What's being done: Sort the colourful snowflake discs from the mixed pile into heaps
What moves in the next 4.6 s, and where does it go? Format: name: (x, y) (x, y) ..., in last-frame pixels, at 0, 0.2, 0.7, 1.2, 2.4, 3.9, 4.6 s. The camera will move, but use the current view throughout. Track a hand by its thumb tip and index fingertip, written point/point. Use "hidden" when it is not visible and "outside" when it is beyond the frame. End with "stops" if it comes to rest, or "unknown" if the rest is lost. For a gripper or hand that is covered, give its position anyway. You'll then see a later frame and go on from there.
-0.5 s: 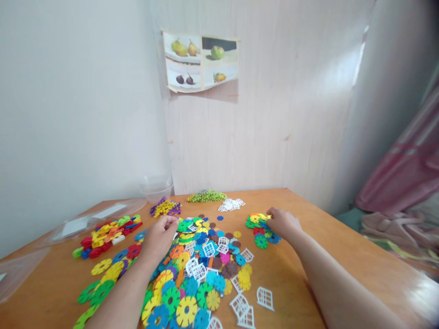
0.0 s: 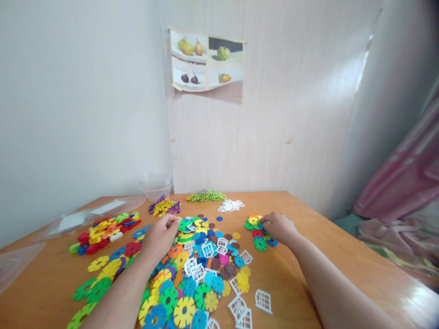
green snowflake disc: hidden hidden hidden (177, 232) (255, 221) (265, 224) (265, 224)
left hand: (180, 220)/(179, 223) (180, 220)/(179, 222) (177, 225)/(179, 220) (182, 233)/(184, 230) (186, 217)/(182, 215) (183, 240)/(189, 238) (197, 228)/(197, 227)
right hand: (268, 225)/(261, 224) (259, 224)/(255, 223) (254, 237)/(247, 232) (246, 238)/(242, 230) (252, 225)/(253, 221) (233, 237)/(232, 233) (222, 245)/(218, 230)

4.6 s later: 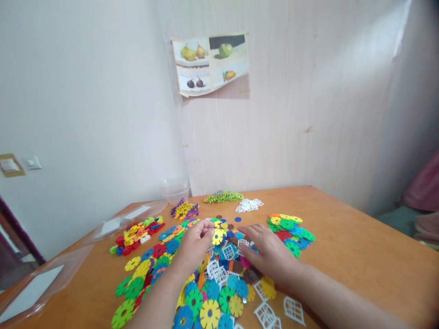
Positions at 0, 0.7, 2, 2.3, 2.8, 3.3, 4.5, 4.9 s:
large yellow snowflake disc: (217, 236) (246, 237) (289, 227) (289, 227) hidden hidden hidden hidden
white window piece: (243, 245) (243, 245) (243, 245) (239, 248) (238, 209) hidden hidden hidden
white window piece: hidden hidden hidden hidden (243, 249) (243, 249) (240, 247) (243, 207)
left hand: (215, 230)/(216, 228) (229, 234)/(228, 231) (211, 238)/(216, 236) (218, 237)/(219, 234) (218, 241)/(218, 240) (213, 240)/(215, 237) (218, 241)/(221, 237) (213, 239)/(217, 241)
right hand: (242, 247)/(237, 231) (246, 243)/(243, 231) (253, 238)/(250, 233) (231, 256)/(230, 246) (240, 214)/(241, 216) (245, 203)/(247, 200) (236, 245)/(239, 241) (245, 212)/(245, 208)

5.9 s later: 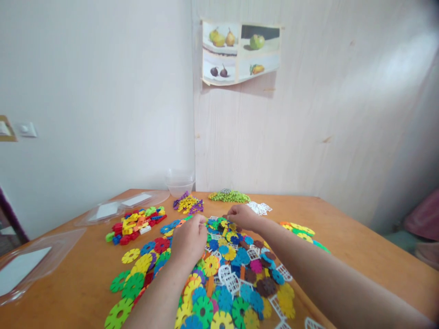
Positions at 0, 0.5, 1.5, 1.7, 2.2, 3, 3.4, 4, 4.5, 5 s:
small yellow snowflake disc: hidden hidden hidden hidden (228, 248) (228, 248) (227, 247) (226, 246) (229, 240) (275, 216)
white window piece: hidden hidden (236, 246) (236, 241) (253, 208) hidden hidden hidden hidden hidden
left hand: (203, 225)/(206, 223) (205, 227)/(209, 227) (227, 245)/(225, 238) (223, 242)/(224, 239) (232, 245)/(229, 237) (242, 266)/(236, 238) (235, 253)/(235, 240) (234, 252)/(234, 234) (233, 246)/(234, 218) (227, 232)/(225, 215)
right hand: (230, 220)/(230, 223) (222, 228)/(222, 231) (255, 258)/(255, 248) (248, 251)/(248, 246) (257, 214)/(257, 213) (256, 244)/(256, 243) (251, 264)/(251, 257) (246, 254)/(246, 252) (236, 240)/(235, 240) (276, 216)/(274, 216)

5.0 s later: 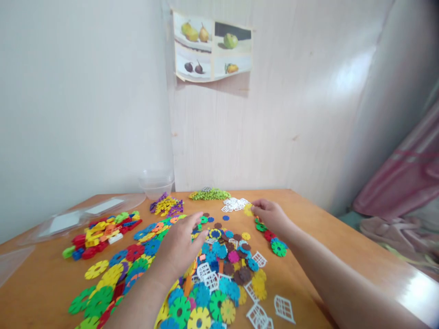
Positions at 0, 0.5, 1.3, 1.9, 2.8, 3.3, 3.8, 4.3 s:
small yellow snowflake disc: (248, 210) (272, 219) hidden hidden hidden hidden hidden hidden
yellow snowflake disc: hidden hidden (189, 264) (194, 253) (264, 216) hidden hidden hidden
left hand: (205, 231)/(204, 214) (192, 225)/(195, 221) (191, 272)/(185, 263) (195, 244)/(192, 247) (216, 232)/(211, 229) (213, 232)/(210, 232) (214, 234)/(212, 237) (210, 230)/(208, 236)
right hand: (252, 210)/(251, 210) (277, 220)/(276, 219) (246, 229)/(245, 234) (238, 237)/(236, 242) (261, 220)/(264, 213) (255, 229)/(257, 218) (256, 217)/(257, 211) (258, 213)/(257, 210)

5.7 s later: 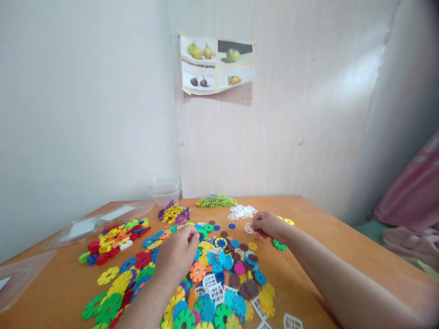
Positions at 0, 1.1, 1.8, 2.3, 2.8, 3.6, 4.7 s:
pile of white window pieces: (241, 212) (241, 212) (236, 214) (232, 216) (220, 220) (219, 219) (216, 219)
right hand: (253, 227)/(256, 226) (209, 232)/(203, 236) (233, 201)/(233, 208) (234, 215)/(233, 212) (218, 217)/(220, 215) (232, 211)/(232, 217) (225, 217)/(223, 220)

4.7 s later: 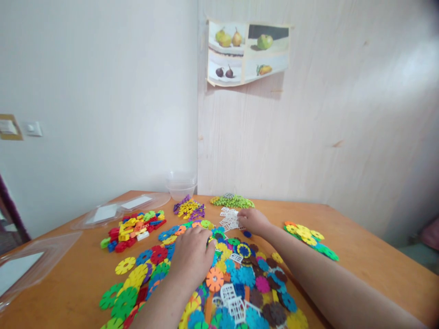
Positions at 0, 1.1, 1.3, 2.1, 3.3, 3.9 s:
left hand: (213, 240)/(214, 239) (203, 241)/(205, 244) (203, 242)/(205, 245) (202, 244)/(205, 247) (207, 244)/(210, 249) (209, 244)/(213, 249)
right hand: (241, 218)/(239, 221) (212, 236)/(207, 242) (224, 217)/(218, 216) (215, 225)/(209, 220) (260, 230)/(252, 226) (261, 251)/(248, 246)

